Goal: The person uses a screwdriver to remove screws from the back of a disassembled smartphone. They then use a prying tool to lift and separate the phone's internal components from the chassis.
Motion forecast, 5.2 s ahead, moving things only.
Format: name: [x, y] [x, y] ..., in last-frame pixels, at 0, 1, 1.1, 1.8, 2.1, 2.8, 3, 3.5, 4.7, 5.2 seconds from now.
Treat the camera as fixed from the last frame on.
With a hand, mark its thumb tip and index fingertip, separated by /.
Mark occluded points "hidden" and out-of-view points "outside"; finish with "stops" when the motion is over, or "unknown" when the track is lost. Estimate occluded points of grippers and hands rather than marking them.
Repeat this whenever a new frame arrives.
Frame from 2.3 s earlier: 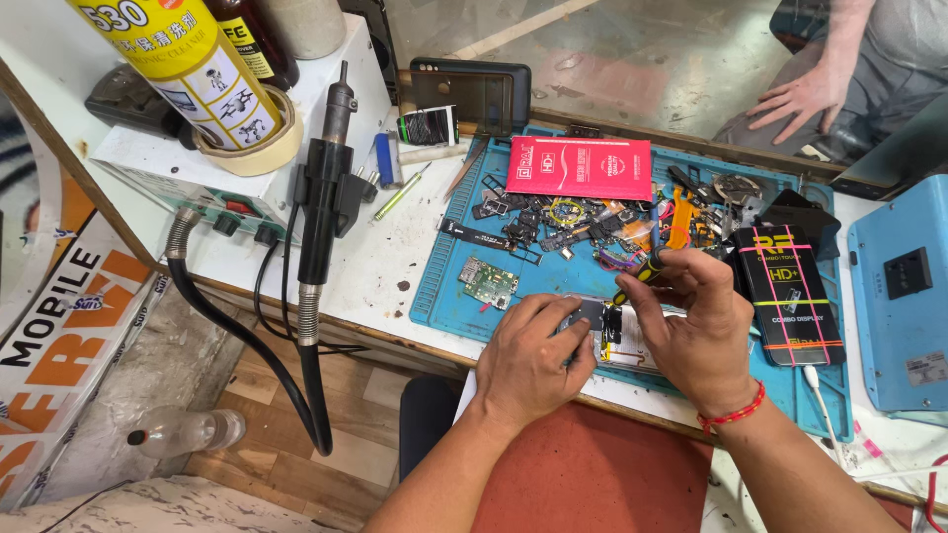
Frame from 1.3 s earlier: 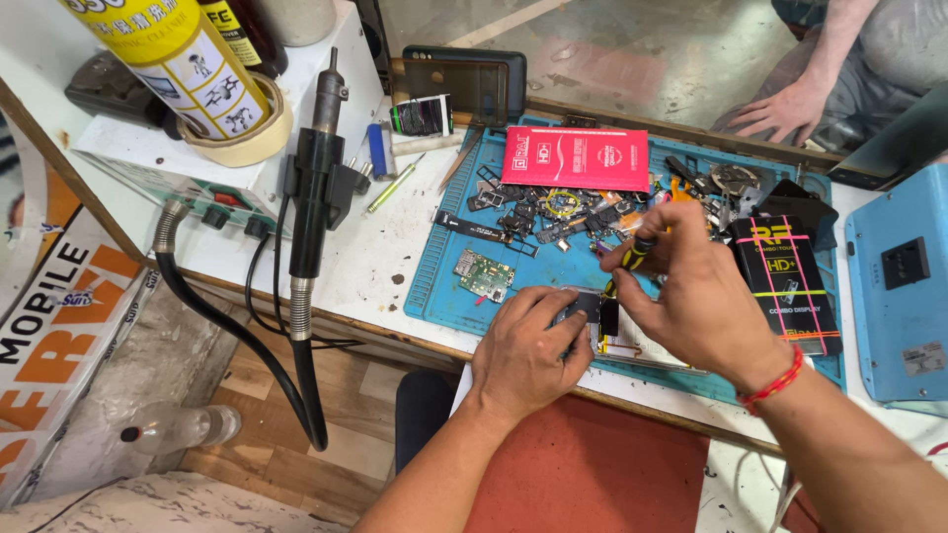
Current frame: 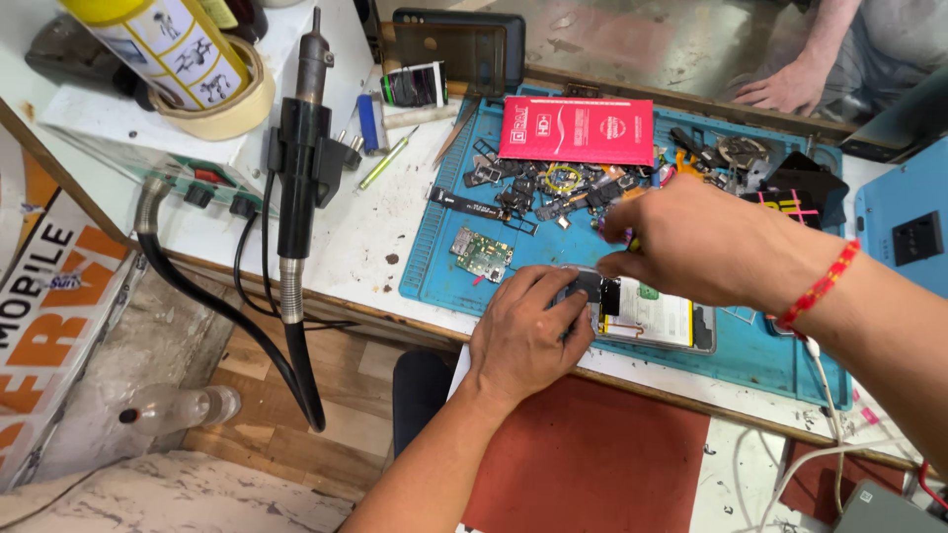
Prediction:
yellow and black screwdriver: [628, 249] [617, 261] [618, 263] [621, 254] [631, 251] [630, 244] [632, 251] [634, 255] [680, 254] [672, 259]
left hand: [585, 315]/[580, 299] [583, 311]/[580, 297] [586, 310]/[581, 298] [588, 312]/[583, 296] [588, 311]/[581, 297] [587, 317]/[582, 301] [583, 313]/[572, 287] [586, 332]/[572, 294] [557, 244]/[546, 243] [537, 256]/[545, 247]
right hand: [604, 272]/[608, 238] [625, 267]/[636, 251] [630, 273]/[621, 274] [611, 262]/[631, 249] [616, 278]/[628, 264] [610, 271]/[616, 237] [618, 281]/[617, 241] [623, 279]/[623, 257] [670, 266]/[690, 231] [659, 274]/[676, 243]

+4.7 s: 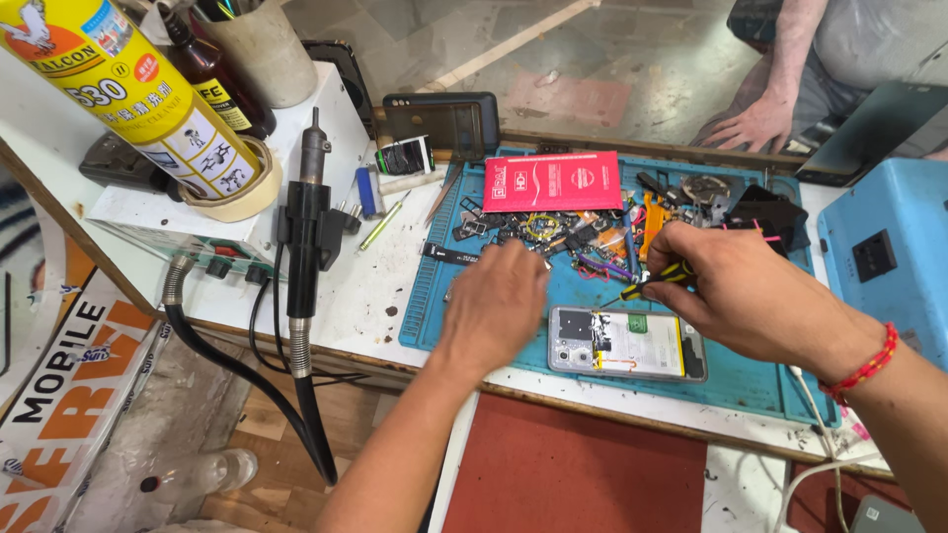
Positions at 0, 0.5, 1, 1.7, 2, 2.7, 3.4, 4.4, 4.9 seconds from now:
yellow and black screwdriver: [652, 283] [644, 288] [611, 299] [602, 285] [601, 282] [575, 283] [575, 275] [580, 261] [583, 268]
opened smartphone with exposed battery: [627, 345] [627, 345] [621, 346] [618, 346] [618, 344] [617, 343] [617, 342] [607, 337] [610, 337]
left hand: [542, 280]/[532, 279] [526, 291]/[533, 282] [568, 371]/[551, 342] stops
right hand: [643, 295]/[659, 262] [633, 303]/[646, 274] [600, 310]/[617, 285] [588, 290]/[604, 270] [590, 285]/[608, 269] [576, 295]/[569, 286] [566, 298]/[545, 258] [573, 278]/[579, 245] [582, 283]/[589, 266]

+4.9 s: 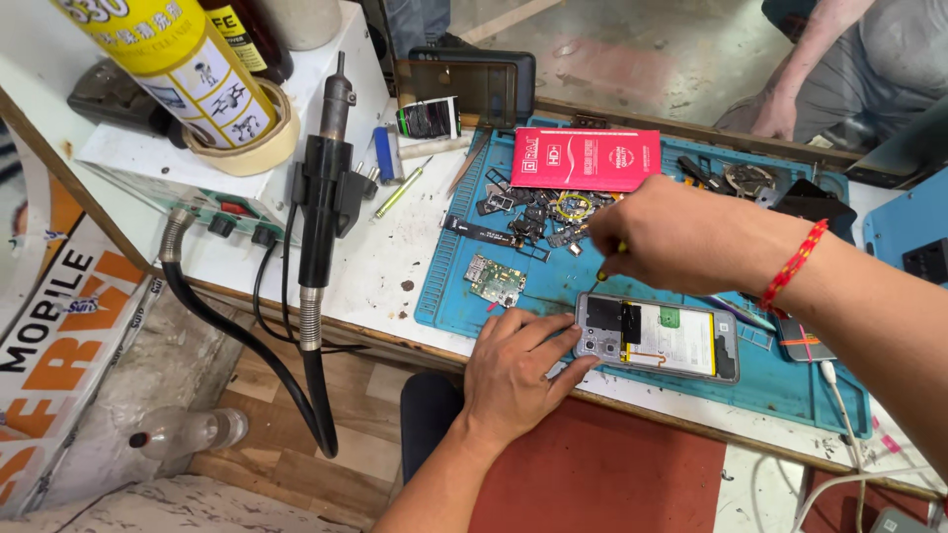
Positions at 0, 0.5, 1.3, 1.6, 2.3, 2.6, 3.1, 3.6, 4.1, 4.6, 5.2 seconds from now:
yellow and black screwdriver: [613, 258] [604, 260] [668, 256] [654, 262] [618, 280] [625, 287] [645, 319] [625, 293] [624, 280] [608, 283] [603, 287]
left hand: [594, 362]/[576, 333] [595, 320]/[576, 288] [584, 292]/[581, 293] [540, 275]/[543, 270] [668, 429]/[674, 419] [710, 492]/[719, 464] [756, 515]/[760, 456] [601, 378]/[573, 330] [601, 371]/[579, 327] [601, 365]/[581, 303] [604, 379]/[576, 251]
right hand: [612, 273]/[619, 255] [605, 266]/[598, 223] [664, 273]/[659, 233] [649, 275]/[657, 256] [618, 290]/[624, 278] [617, 299]/[626, 275] [631, 326]/[635, 303] [613, 300]/[618, 282] [611, 292]/[622, 272] [602, 295]/[622, 280] [612, 298]/[607, 280]

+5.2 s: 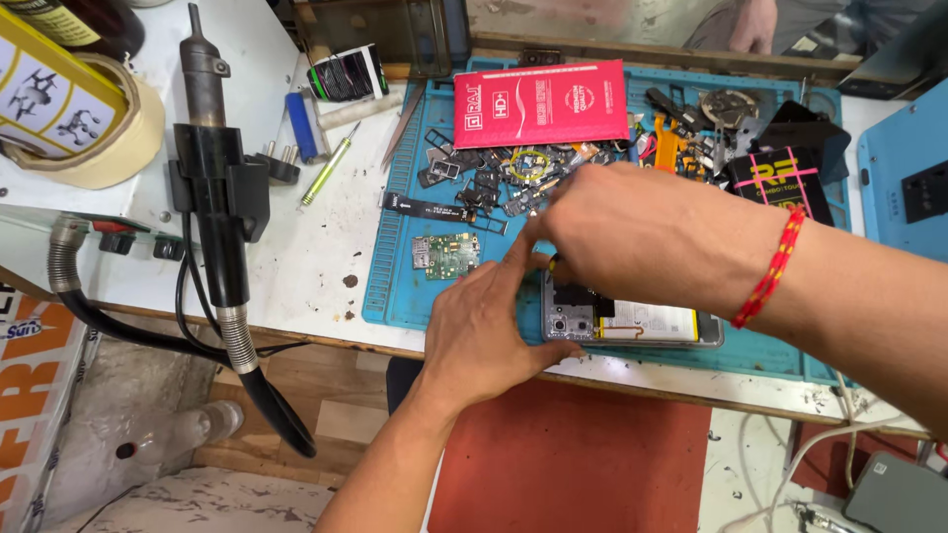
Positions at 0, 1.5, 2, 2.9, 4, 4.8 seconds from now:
yellow and black screwdriver: [555, 262] hidden [556, 272] [730, 323] [720, 292] [662, 282]
left hand: [570, 360]/[524, 221] [562, 278]/[549, 267] [548, 306]/[539, 284] [534, 285]/[529, 281] [570, 345]/[555, 314] [562, 350]/[550, 321]
right hand: [565, 274]/[560, 252] [504, 256]/[515, 232] [551, 273]/[532, 249] [726, 322]/[745, 315] [725, 298]/[741, 285] [639, 284]/[704, 264]

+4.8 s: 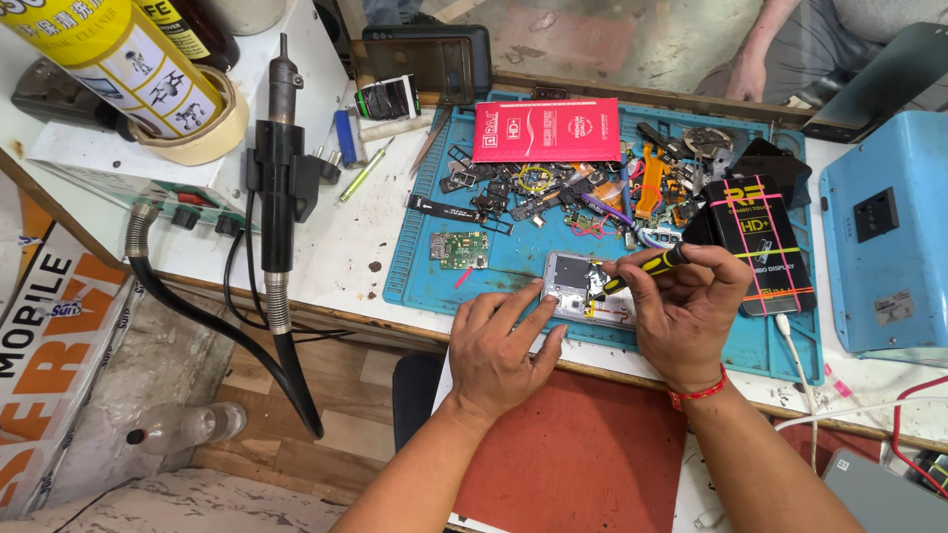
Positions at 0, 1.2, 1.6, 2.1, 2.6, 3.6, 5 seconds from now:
yellow and black screwdriver: [649, 268] [619, 271] [623, 272] [628, 268] [628, 272] [682, 271] [676, 277]
left hand: [561, 330]/[552, 303] [559, 336]/[549, 306] [556, 336]/[545, 305] [557, 337]/[545, 305] [574, 336]/[568, 310] [577, 301]/[570, 298] [566, 330]/[578, 257]
right hand: [630, 272]/[684, 251] [597, 294]/[634, 245] [607, 296]/[654, 250] [611, 289]/[651, 246] [607, 291]/[646, 250] [662, 286]/[730, 250] [662, 287]/[731, 256]

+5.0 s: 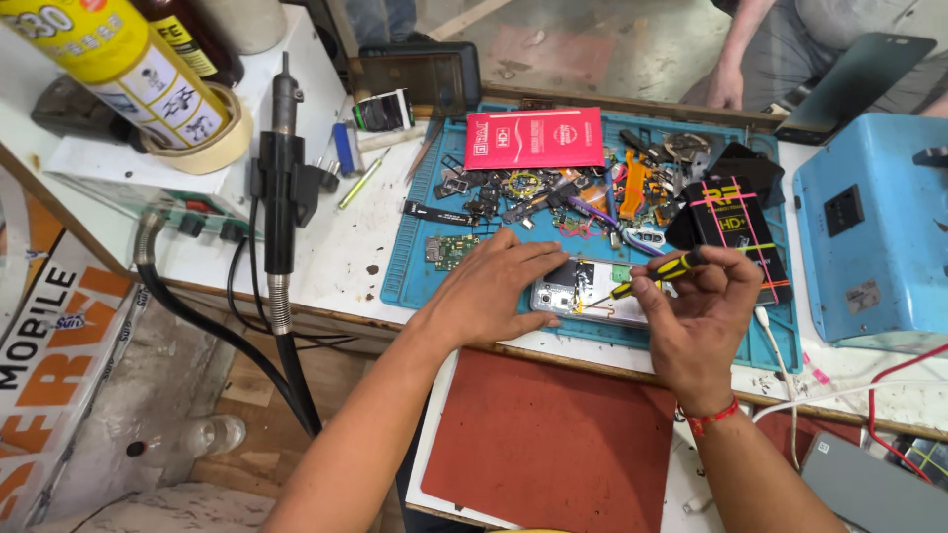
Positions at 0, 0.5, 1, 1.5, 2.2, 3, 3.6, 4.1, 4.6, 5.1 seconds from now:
yellow and black screwdriver: [652, 275] [654, 281] [639, 289] [599, 282] [585, 287] [596, 284] [601, 292] [609, 289] stops
left hand: [551, 329]/[560, 260] [568, 334]/[566, 322] [527, 256]/[524, 251] [516, 249]/[531, 233] [558, 336]/[556, 272] [563, 350]/[547, 312] [554, 343]/[542, 309] [553, 341]/[538, 307] [557, 331]/[542, 302] [557, 328]/[542, 299]
right hand: [640, 285]/[700, 253] [639, 290]/[699, 259] [624, 302]/[679, 271] [587, 304]/[609, 265] [575, 312]/[586, 267] [581, 308]/[608, 267] [581, 314]/[611, 272] [595, 307]/[630, 272] [599, 306]/[631, 266] [602, 314]/[640, 270]

